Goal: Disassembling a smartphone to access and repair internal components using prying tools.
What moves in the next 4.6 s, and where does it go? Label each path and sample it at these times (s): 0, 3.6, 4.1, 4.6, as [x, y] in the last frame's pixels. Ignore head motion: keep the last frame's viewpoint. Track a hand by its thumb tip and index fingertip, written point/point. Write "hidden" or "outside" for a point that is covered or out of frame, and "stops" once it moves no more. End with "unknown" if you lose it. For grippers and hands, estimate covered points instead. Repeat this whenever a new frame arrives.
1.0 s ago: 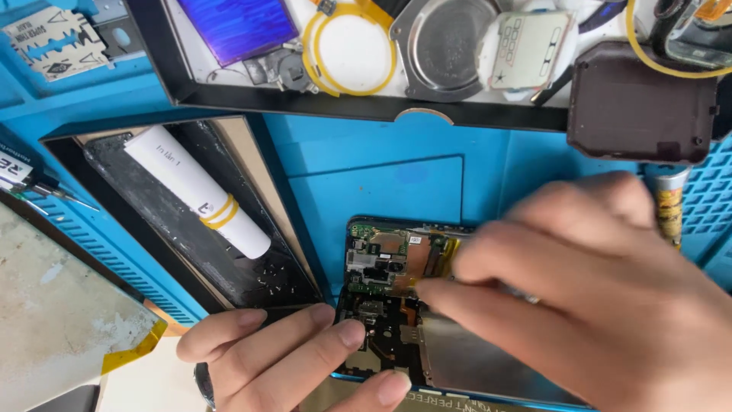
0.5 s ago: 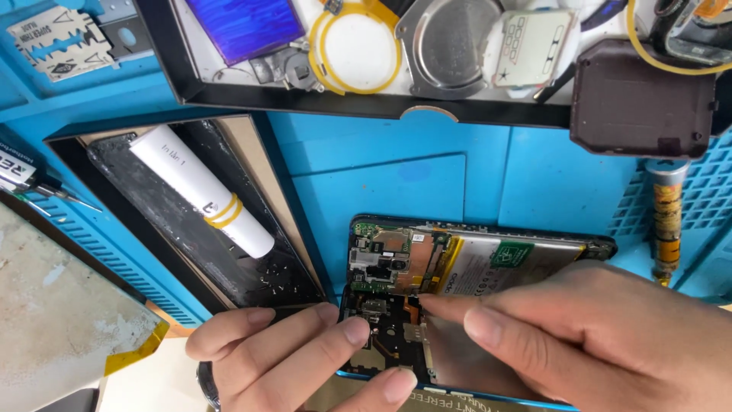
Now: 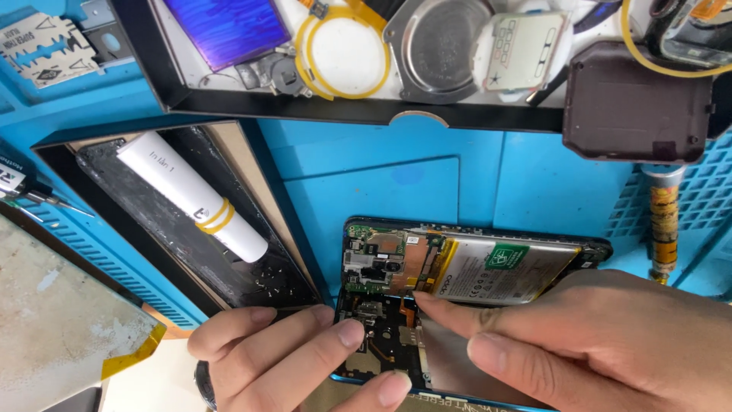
blue-edged phone housing frame: [435, 353] [383, 340] [400, 363] outside
left hand: [402, 375]/[353, 341] [364, 356]/[328, 318] [392, 399]/[336, 355] outside

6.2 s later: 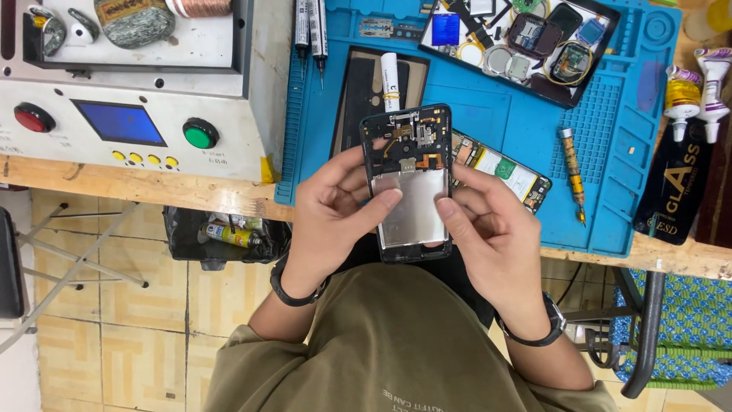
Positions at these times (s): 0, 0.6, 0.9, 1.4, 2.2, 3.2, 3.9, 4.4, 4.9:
blue-edged phone housing frame: [408, 184] [398, 186] [392, 185] [390, 182] [387, 184] [384, 194] [403, 213] [409, 212] [409, 219]
opened phone body with battery: [494, 172] [494, 172] [494, 172] [494, 172] [494, 172] [505, 145] stops
left hand: [395, 196]/[383, 143] [391, 201]/[377, 155] [381, 201]/[370, 157] [378, 201]/[366, 159] [376, 200]/[364, 155] [374, 203]/[360, 154] [391, 223]/[382, 173] [393, 224]/[386, 177] [391, 233]/[384, 186]
right hand: [442, 207]/[453, 170] [415, 171]/[426, 167] [402, 172]/[409, 170] [404, 172]/[411, 170] [465, 163]/[481, 161] [489, 175]/[529, 136] [433, 246]/[435, 210] [436, 249]/[441, 213] [438, 257]/[443, 221]

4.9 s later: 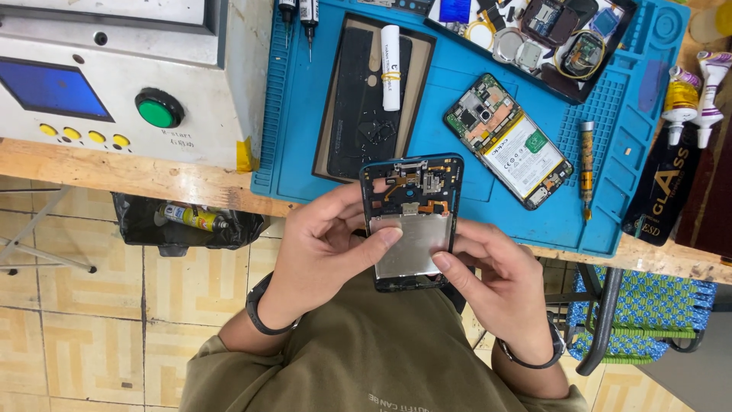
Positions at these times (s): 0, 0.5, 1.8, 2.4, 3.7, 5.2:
blue-edged phone housing frame: [411, 222] [413, 230] [418, 250] [455, 250] [429, 221] [472, 197]
yellow-taped screwdriver: [587, 169] [587, 169] [587, 169] [587, 169] [598, 216] [501, 231]
left hand: [392, 238]/[387, 186] [396, 249]/[388, 192] [394, 289]/[370, 152] [459, 274]/[481, 209] [445, 224]/[435, 189] [491, 198]/[477, 174]
right hand: [438, 262]/[445, 224] [440, 268]/[445, 228] [447, 255]/[428, 222] [491, 220]/[472, 260] [548, 238]/[625, 190] [531, 241]/[507, 208]

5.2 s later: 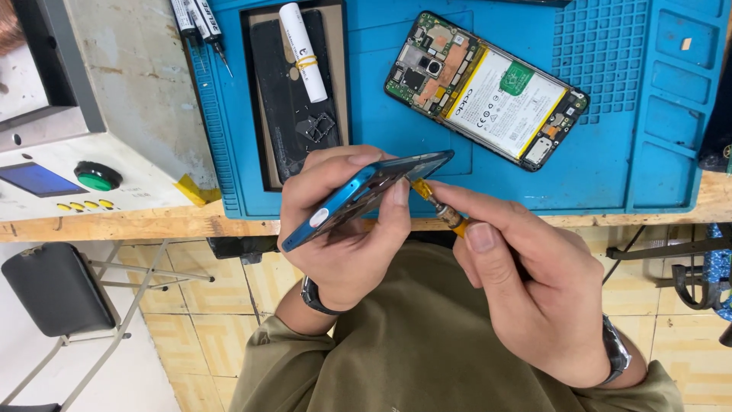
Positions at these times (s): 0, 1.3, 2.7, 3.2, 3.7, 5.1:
blue-edged phone housing frame: [366, 195] [388, 209] [419, 233] [422, 225] stops
yellow-taped screwdriver: [451, 217] [470, 225] [470, 246] [474, 246] hidden [482, 251]
left hand: [404, 187]/[358, 166] [418, 198]/[396, 168] [422, 264]/[437, 243] [435, 254]/[440, 237] [466, 273]/[443, 236] [455, 265]/[444, 236]
right hand: [475, 230]/[448, 188] [486, 221]/[453, 188] [489, 257]/[455, 255] [491, 265]/[469, 256] [496, 266]/[471, 256] [498, 273]/[485, 249]

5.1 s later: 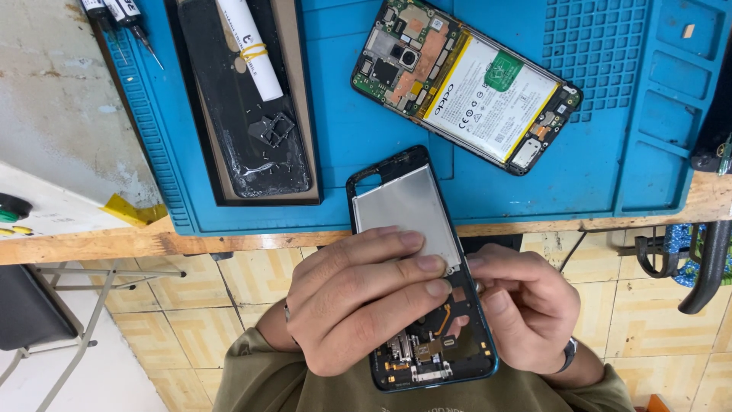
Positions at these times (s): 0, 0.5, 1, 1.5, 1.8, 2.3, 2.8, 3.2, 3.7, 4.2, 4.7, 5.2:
blue-edged phone housing frame: [420, 268] [419, 267] [420, 268] [421, 269] [422, 270] [424, 269] [374, 271] [354, 261] [361, 269] [376, 267] [380, 262] [397, 266]
yellow-taped screwdriver: [480, 286] [492, 295] [493, 298] [486, 297] [486, 292] [492, 305] [476, 276] [478, 242] [466, 236] [477, 231] [481, 249] [499, 250]
left hand: [455, 319]/[440, 280] [453, 323]/[431, 266] [444, 309]/[434, 264] [461, 318]/[439, 266] [462, 324]/[440, 269] [461, 323]/[434, 260] [402, 263]/[396, 239] [396, 240]/[380, 225] [399, 263]/[389, 239] [421, 270]/[406, 240] [426, 272]/[406, 232] [415, 294]/[408, 250]
right hand: [493, 296]/[477, 266] [481, 302]/[473, 267] [477, 300]/[475, 265] [501, 303]/[468, 267] [489, 302]/[461, 275] [475, 307]/[462, 269] [452, 286]/[438, 244] [433, 234]/[422, 192] [424, 220]/[414, 200] [438, 208]/[427, 201] [434, 234]/[449, 226] [437, 232]/[447, 233]

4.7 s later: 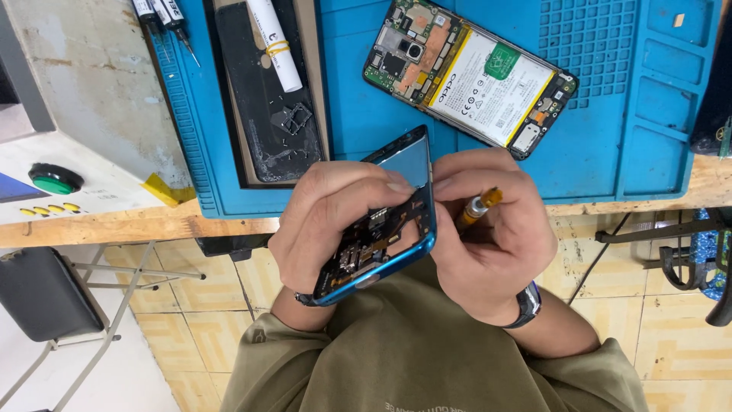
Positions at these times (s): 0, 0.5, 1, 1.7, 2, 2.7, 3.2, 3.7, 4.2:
blue-edged phone housing frame: [380, 220] [396, 227] [400, 233] [398, 228] [252, 206] [110, 257] [267, 255] [389, 188] [383, 180]
yellow-taped screwdriver: [474, 211] [493, 215] [500, 233] [497, 217] [492, 186] [282, 139] [382, 225] [503, 190] [494, 184]
left hand: [420, 225]/[402, 188] [409, 242]/[403, 204] [435, 245]/[410, 215] [399, 242]/[385, 201] [282, 185]/[242, 183] [131, 242]/[122, 257] [283, 265]/[283, 260] [353, 239]/[333, 198] [349, 228]/[332, 189]
right hand: [430, 196]/[445, 191] [436, 202]/[444, 200] [430, 202]/[452, 206] [441, 190]/[454, 196] [418, 181]/[435, 192] [255, 147]/[276, 153] [352, 267]/[364, 205] [455, 207]/[496, 180] [441, 191]/[470, 168]

